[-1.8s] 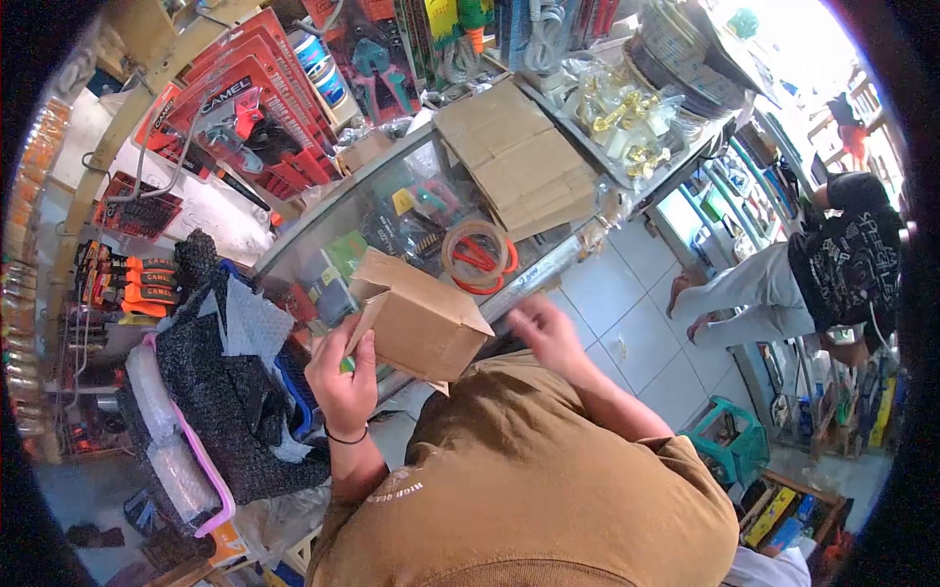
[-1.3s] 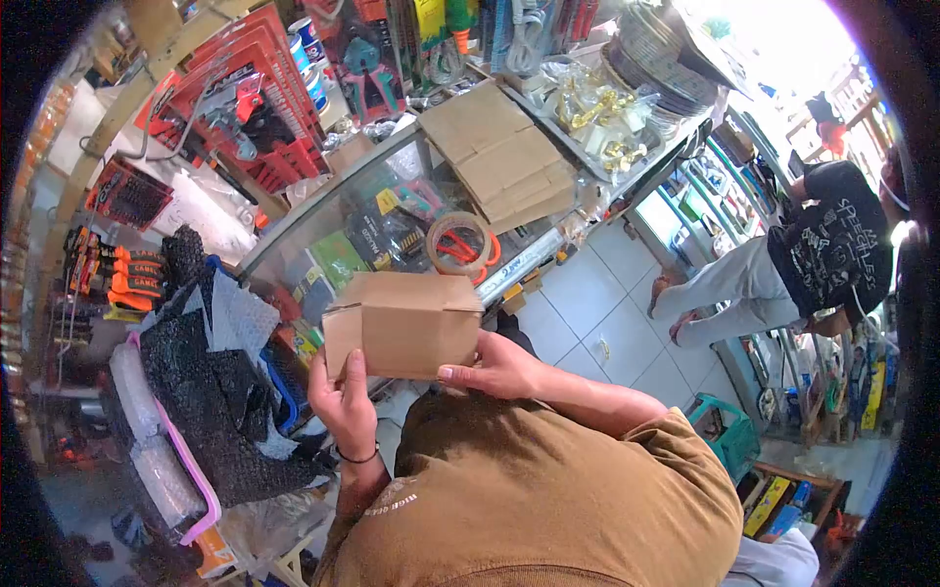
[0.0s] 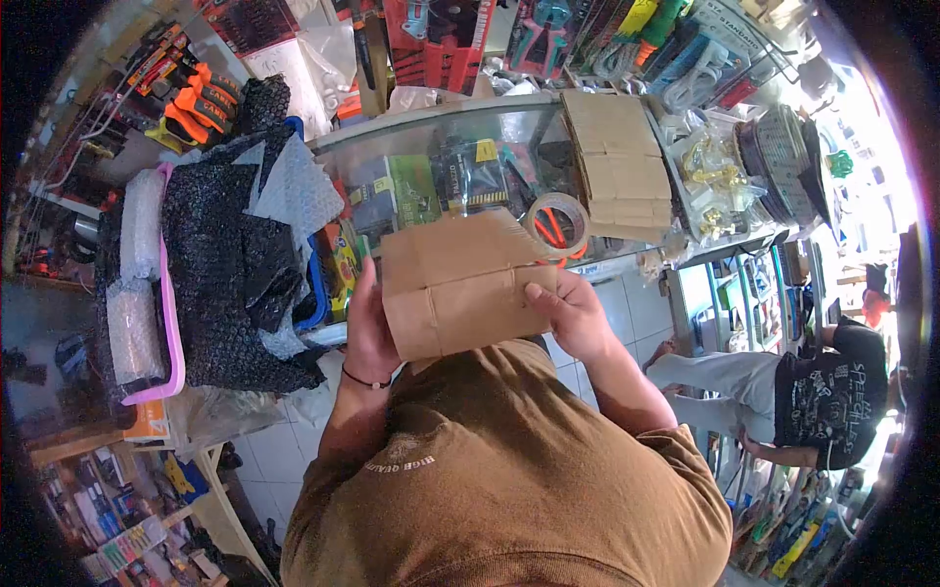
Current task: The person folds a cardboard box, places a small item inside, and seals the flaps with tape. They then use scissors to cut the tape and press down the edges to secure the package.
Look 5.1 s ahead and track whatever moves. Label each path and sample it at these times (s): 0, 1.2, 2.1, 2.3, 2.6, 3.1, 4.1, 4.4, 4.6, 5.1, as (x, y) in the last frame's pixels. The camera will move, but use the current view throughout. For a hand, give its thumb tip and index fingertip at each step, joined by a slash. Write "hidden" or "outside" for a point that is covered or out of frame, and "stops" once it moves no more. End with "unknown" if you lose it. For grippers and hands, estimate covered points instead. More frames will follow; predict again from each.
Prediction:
small brown cardboard box: (467, 286) (454, 322) (460, 311) (458, 298) (455, 283) (448, 277) (456, 289) (465, 293) stops
left hand: (383, 263)/(425, 250) (395, 320)/(416, 305) (407, 313)/(431, 308) (405, 311)/(430, 304) (407, 323)/(426, 310) (418, 331)/(426, 304) (424, 330)/(439, 309) (434, 337)/(446, 317) (437, 332)/(449, 311) (414, 314)/(431, 307)
right hand: (527, 292)/(506, 286) (499, 395)/(515, 366) (496, 411)/(489, 396) (514, 367)/(499, 382) (563, 274)/(514, 317) (537, 262)/(508, 300) (461, 338)/(462, 314) (466, 330)/(467, 318) (473, 320)/(476, 308) (586, 264)/(580, 269)

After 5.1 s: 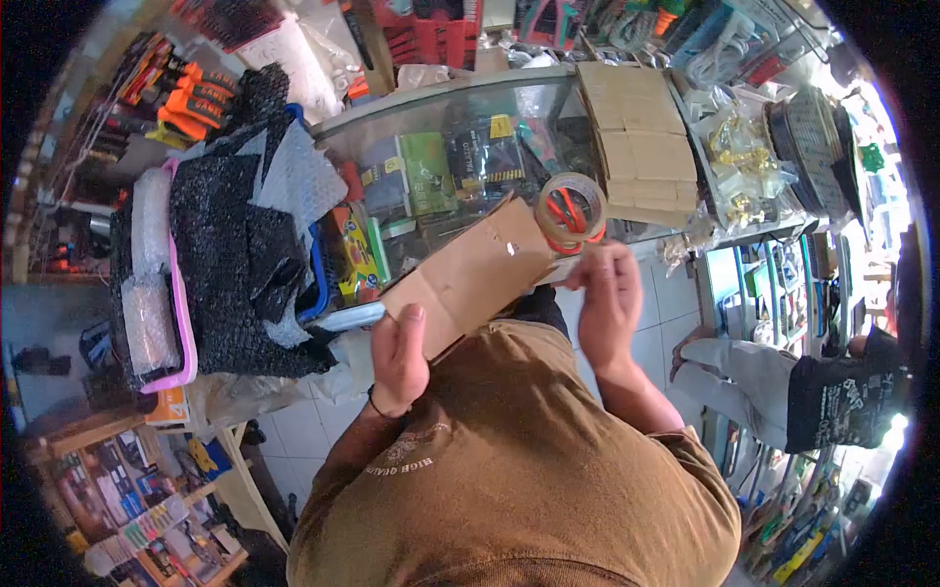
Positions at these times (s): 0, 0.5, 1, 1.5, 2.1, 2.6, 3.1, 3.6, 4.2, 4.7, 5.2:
small brown cardboard box: (467, 277) (468, 254) (469, 263) (457, 259) (468, 293) (489, 295) (492, 297) (494, 301) (482, 299) (469, 299) (498, 275)
left hand: (411, 307)/(431, 299) (405, 273)/(413, 250) (394, 285)/(407, 261) (353, 332)/(366, 326) (433, 283)/(423, 294) (447, 296)/(444, 308) (457, 304)/(443, 327) (454, 303)/(452, 315) (449, 301)/(460, 295) (457, 285)/(469, 278) (448, 256)/(459, 250)
right hand: (597, 255)/(590, 260) (682, 252)/(682, 251) (617, 263)/(610, 261) (512, 235)/(514, 221) (501, 349)/(520, 345) (485, 375)/(511, 374) (485, 371)/(499, 368) (498, 369)/(506, 362) (491, 318)/(479, 305) (521, 317)/(519, 307) (570, 279)/(574, 276)

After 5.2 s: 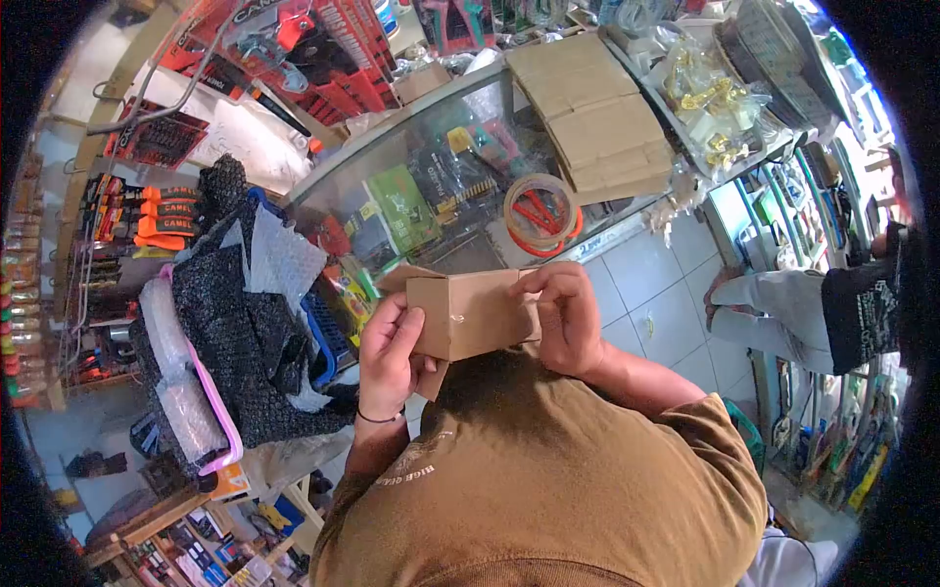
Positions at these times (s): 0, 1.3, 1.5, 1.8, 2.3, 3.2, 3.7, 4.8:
small brown cardboard box: (467, 314) (453, 330) (446, 333) (443, 334) (446, 323) (438, 323) (445, 329) (442, 342)
left hand: (416, 309)/(427, 297) (425, 326)/(420, 306) (423, 339)/(420, 315) (408, 341)/(420, 319) (412, 349)/(423, 325) (405, 350)/(417, 326) stops
right hand: (541, 296)/(542, 294) (563, 297)/(562, 299) (495, 361)/(498, 360) (508, 360)/(489, 365) (521, 292)/(498, 315) (483, 339)/(484, 346) (515, 314)/(499, 334) (465, 358)/(459, 341)

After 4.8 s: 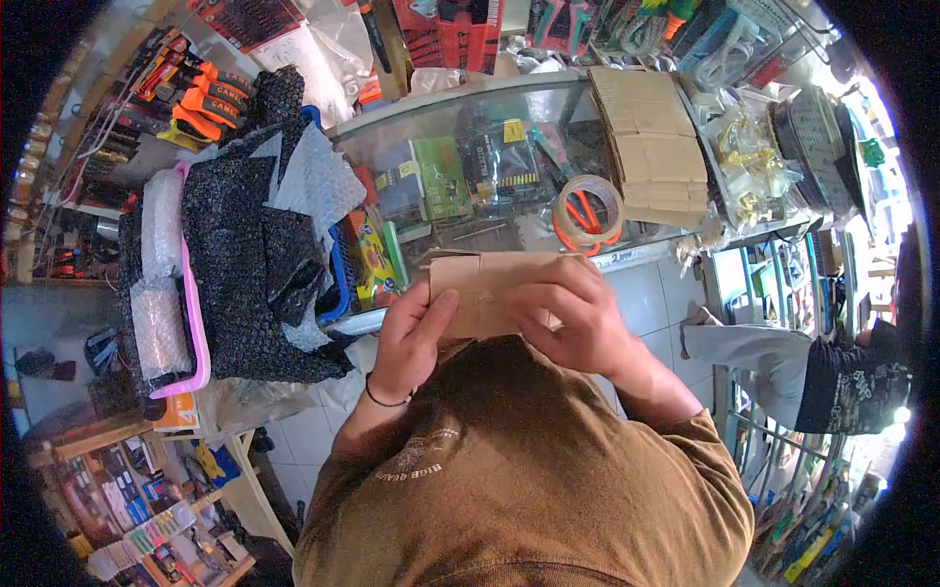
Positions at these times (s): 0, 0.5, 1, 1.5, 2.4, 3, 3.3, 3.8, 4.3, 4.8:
small brown cardboard box: (499, 293) (494, 301) (489, 305) (491, 307) (492, 305) (491, 308) (496, 305) (438, 242) (416, 244) (413, 247)
left hand: (451, 293)/(467, 274) (461, 285)/(477, 279) (465, 293)/(483, 280) (432, 289)/(452, 282) (432, 288)/(451, 274) (429, 293)/(448, 276) (433, 288)/(452, 274) (452, 319)/(486, 297) (448, 318)/(453, 303) (449, 314)/(431, 304)
right hand: (520, 314)/(524, 293) (514, 315)/(502, 296) (505, 308)/(493, 283) (687, 255)/(685, 251) (690, 256)/(691, 253) (684, 259)/(687, 254) (673, 273)/(674, 268) (558, 278)/(552, 256) (494, 280)/(504, 215) (442, 227)/(443, 211)

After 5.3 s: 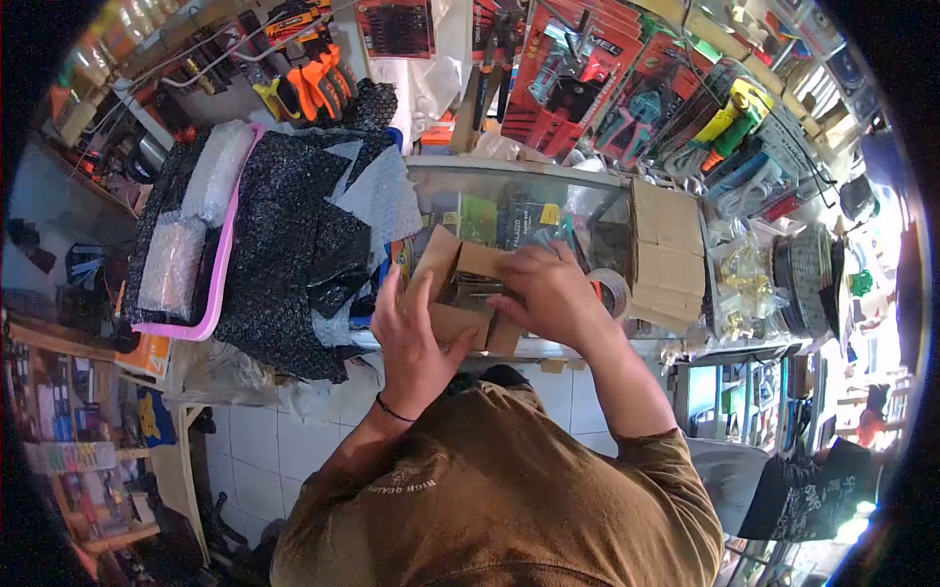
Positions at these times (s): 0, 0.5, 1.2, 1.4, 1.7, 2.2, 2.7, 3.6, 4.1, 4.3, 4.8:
small brown cardboard box: (464, 293) (479, 297) (480, 295) (492, 290) (519, 293) (516, 294) (529, 275) (549, 303) (527, 304) (516, 308) (500, 282)
left hand: (465, 331)/(432, 275) (474, 334)/(428, 295) (486, 348)/(467, 315) (493, 352)/(483, 315) (495, 329)/(501, 288) (504, 311)/(494, 267) (462, 278)/(487, 269) (501, 309)/(520, 298) (500, 324)/(501, 305) (511, 329)/(491, 306) (497, 318)/(490, 286)
right hand: (500, 303)/(511, 286) (498, 308)/(499, 282) (487, 268)/(473, 239) (504, 270)/(500, 244) (549, 275)/(554, 261) (557, 306)/(564, 273) (570, 339)/(609, 280) (585, 344)/(594, 289) (568, 323)/(593, 281) (559, 319)/(565, 284) (513, 339)/(502, 322)

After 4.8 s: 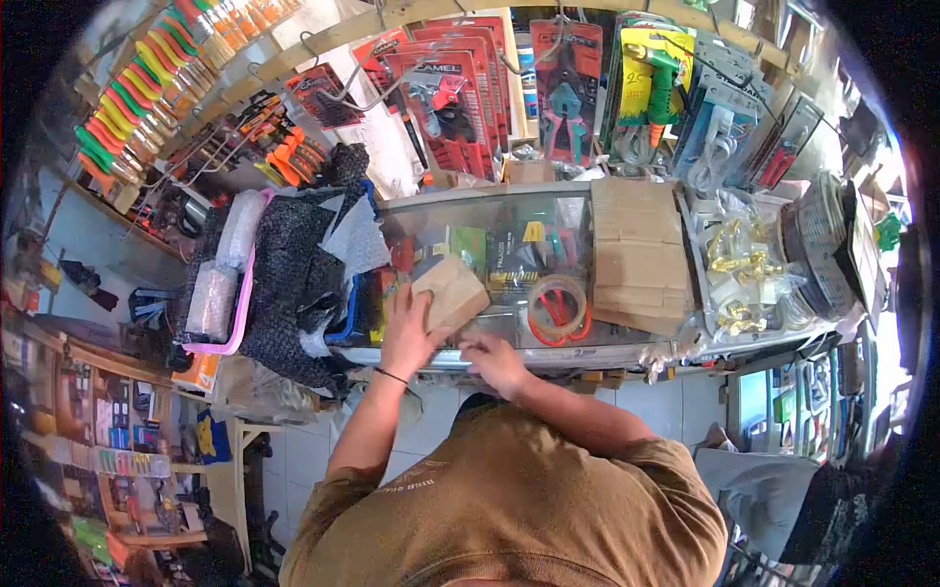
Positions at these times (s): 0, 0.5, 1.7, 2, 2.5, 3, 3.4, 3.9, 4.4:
roll of clear packing tape: (557, 305) (555, 303) (479, 358) (479, 361) (477, 387) (480, 391) (480, 393) (487, 396) (487, 387)
orange-handled scissors: (557, 307) (557, 307) (557, 307) (557, 307) (557, 307) (557, 307) (557, 307) (550, 303) (529, 349)
left hand: (444, 330)/(428, 301) (473, 352)/(465, 330) (460, 339)/(456, 336) (453, 329)/(454, 328) (454, 334)/(455, 329) (458, 333)/(458, 329) (460, 338)/(459, 337) (468, 341)/(467, 339) (462, 333)/(462, 330)
right hand: (464, 349)/(462, 336) (540, 330)/(545, 317) (481, 383)/(495, 363) (477, 354)/(494, 350) (473, 375)/(487, 371) (484, 381)/(494, 389) (526, 324)/(538, 306) (549, 315)/(565, 304) (495, 378)/(518, 377)

